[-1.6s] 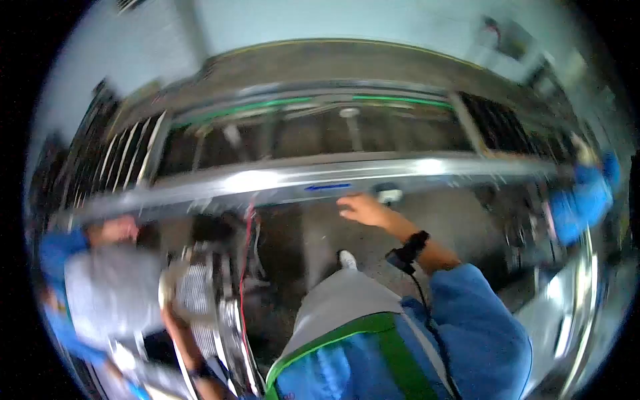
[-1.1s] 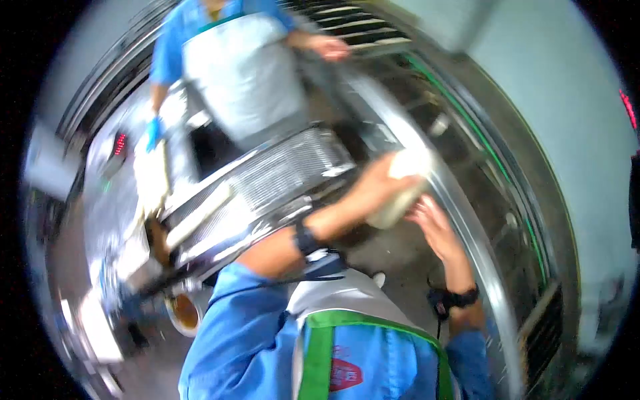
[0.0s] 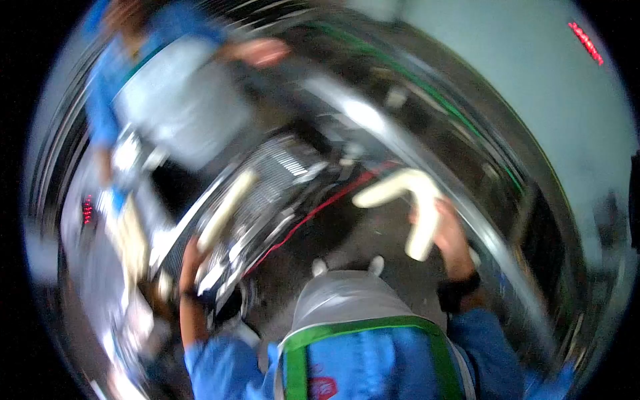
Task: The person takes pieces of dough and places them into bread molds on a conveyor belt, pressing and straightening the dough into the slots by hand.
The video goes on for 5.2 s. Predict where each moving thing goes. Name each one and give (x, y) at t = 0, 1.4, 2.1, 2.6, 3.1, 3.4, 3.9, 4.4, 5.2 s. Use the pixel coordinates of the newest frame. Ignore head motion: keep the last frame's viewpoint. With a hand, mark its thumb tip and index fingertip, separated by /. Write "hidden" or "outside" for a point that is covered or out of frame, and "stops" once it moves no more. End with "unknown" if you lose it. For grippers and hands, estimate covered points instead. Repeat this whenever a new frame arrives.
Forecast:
long pale dough log: (420, 188) (557, 248) (493, 184) stops
long pale dough log: (226, 209) (557, 239) (550, 227) (479, 165) stops
black five-slot bread mold: hidden (525, 220) (519, 208) (489, 176) (457, 145) (460, 130) (450, 128) (357, 46) (357, 46)
long pale dough log: hidden hidden hidden (206, 315) (201, 276) (207, 272) (215, 266) (237, 250) (268, 238)
left hand: (210, 249)/(201, 237) (538, 255)/(528, 247) (518, 256)/(517, 251) (356, 264)/(353, 251) (192, 289)/(185, 282) (191, 291)/(185, 285) (201, 289)/(192, 277) (216, 281)/(206, 272) (248, 269)/(234, 253)
right hand: (436, 199)/(422, 194) (540, 261)/(536, 260) (533, 267)/(538, 265) (514, 232)/(515, 236) (477, 216)/(485, 215) (469, 210)/(479, 204) (464, 216)/(475, 206) (435, 225)/(441, 208) (280, 256)/(273, 240)

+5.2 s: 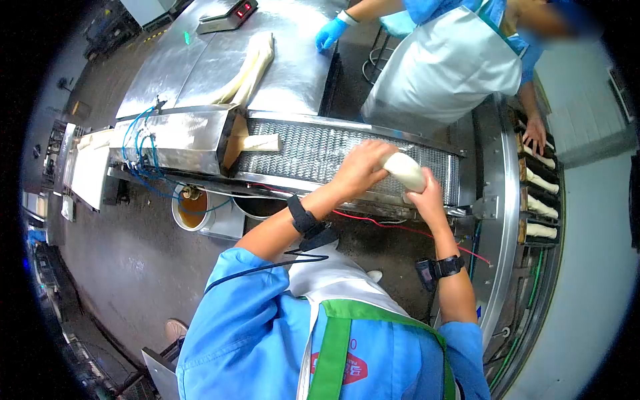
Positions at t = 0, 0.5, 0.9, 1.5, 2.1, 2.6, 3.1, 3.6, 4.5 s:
long pale dough log: (403, 168) (410, 167) (321, 44) (269, 69) hidden hidden hidden hidden hidden
long pale dough log: (243, 72) (243, 72) (243, 72) (248, 66) (310, 9) (542, 305) outside outside outside
long pale dough log: (256, 73) (256, 73) (256, 73) (259, 63) (349, 44) (530, 322) outside hidden outside
left hand: (386, 172)/(394, 150) (292, 147)/(288, 132) (238, 93)/(232, 86) (241, 75)/(239, 78) (280, 17)/(281, 5) (545, 333)/(558, 295) outside unknown
right hand: (407, 188)/(415, 172) (402, 162)/(404, 156) (309, 35)/(312, 35) (347, 138)/(346, 132) (340, 100)/(322, 104) (556, 345)/(550, 315) outside unknown

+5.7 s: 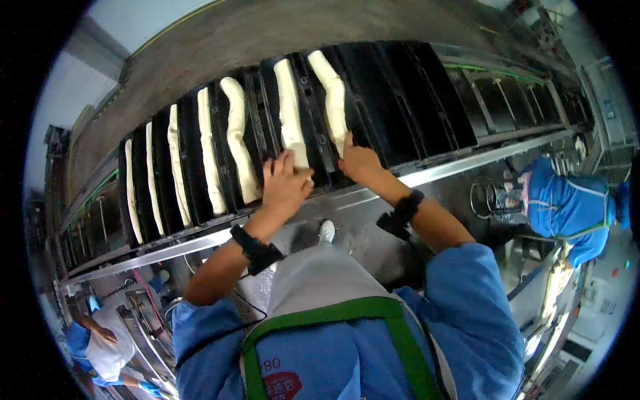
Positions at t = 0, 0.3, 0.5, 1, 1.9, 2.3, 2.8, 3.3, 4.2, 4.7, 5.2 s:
long pale dough log: (290, 115) (94, 176) stops
long pale dough log: (333, 100) (335, 106) (332, 116) (107, 171) stops
black five-slot bread mold: (370, 110) (373, 114) (362, 123) (360, 114) (94, 228) (90, 231) (83, 242) (92, 240) (67, 204) (59, 185) (53, 234)
long pale dough log: hidden hidden hidden hidden outside outside (190, 392) (185, 384) (41, 238) (114, 150) (105, 151)
left hand: (307, 181)/(309, 173) (313, 207)/(314, 190) (302, 218)/(304, 191) (294, 219)/(293, 199) (202, 362)/(196, 358) (204, 378)/(198, 375) outside (206, 398)/(203, 399) unknown
right hand: (343, 161)/(351, 137) (321, 101)/(337, 97) (325, 111)/(330, 89) (436, 124)/(450, 119) (174, 215)/(172, 197) (149, 214)/(146, 195) (137, 223)/(130, 208) (140, 216)/(133, 204) (140, 217)/(131, 204) (134, 214)/(127, 206) (133, 212)/(126, 204)

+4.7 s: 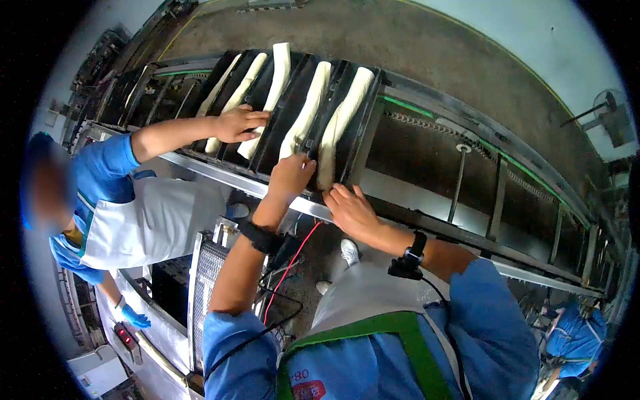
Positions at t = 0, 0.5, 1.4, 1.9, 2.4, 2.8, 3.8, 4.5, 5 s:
black five-slot bread mold: (282, 112) (197, 168) (197, 168) (197, 168) (197, 168) (197, 168) (197, 168) hidden hidden
long pale dough log: (342, 120) (339, 115) (248, 182) (248, 182) (248, 182) (248, 182) (248, 182) hidden hidden
long pale dough log: hidden hidden hidden (594, 260) (594, 260) (594, 260) (594, 260) (594, 260) (522, 198)
left hand: (316, 163)/(308, 161) (317, 146)/(321, 147) (249, 257)/(246, 245) (214, 317)/(215, 307) (262, 320)/(266, 309) (296, 338)/(295, 320) (281, 325)/(278, 313) (335, 322)/(334, 308) (265, 331)/(267, 314)
right hand: (334, 210)/(327, 194) (332, 207)/(323, 189) (440, 206)/(441, 197) (398, 264)/(403, 250) (446, 300)/(449, 295) (472, 286)/(477, 278) (540, 256)/(545, 258) (523, 247)/(524, 239) (546, 181)/(552, 174)

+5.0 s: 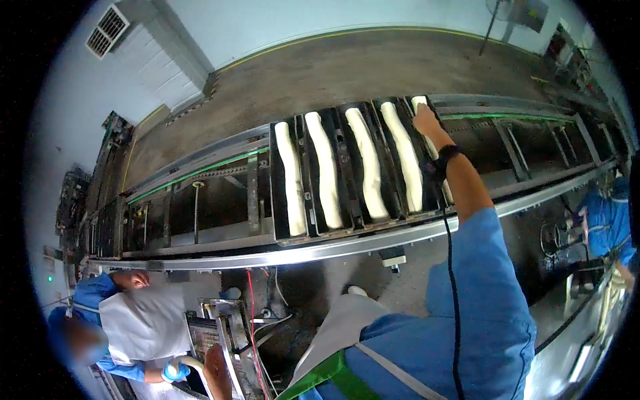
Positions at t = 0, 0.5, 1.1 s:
long pale dough log: (433, 148) (411, 158) (377, 169)
right hand: (415, 116)/(419, 105) (387, 114)/(392, 103) (359, 138)/(355, 126)

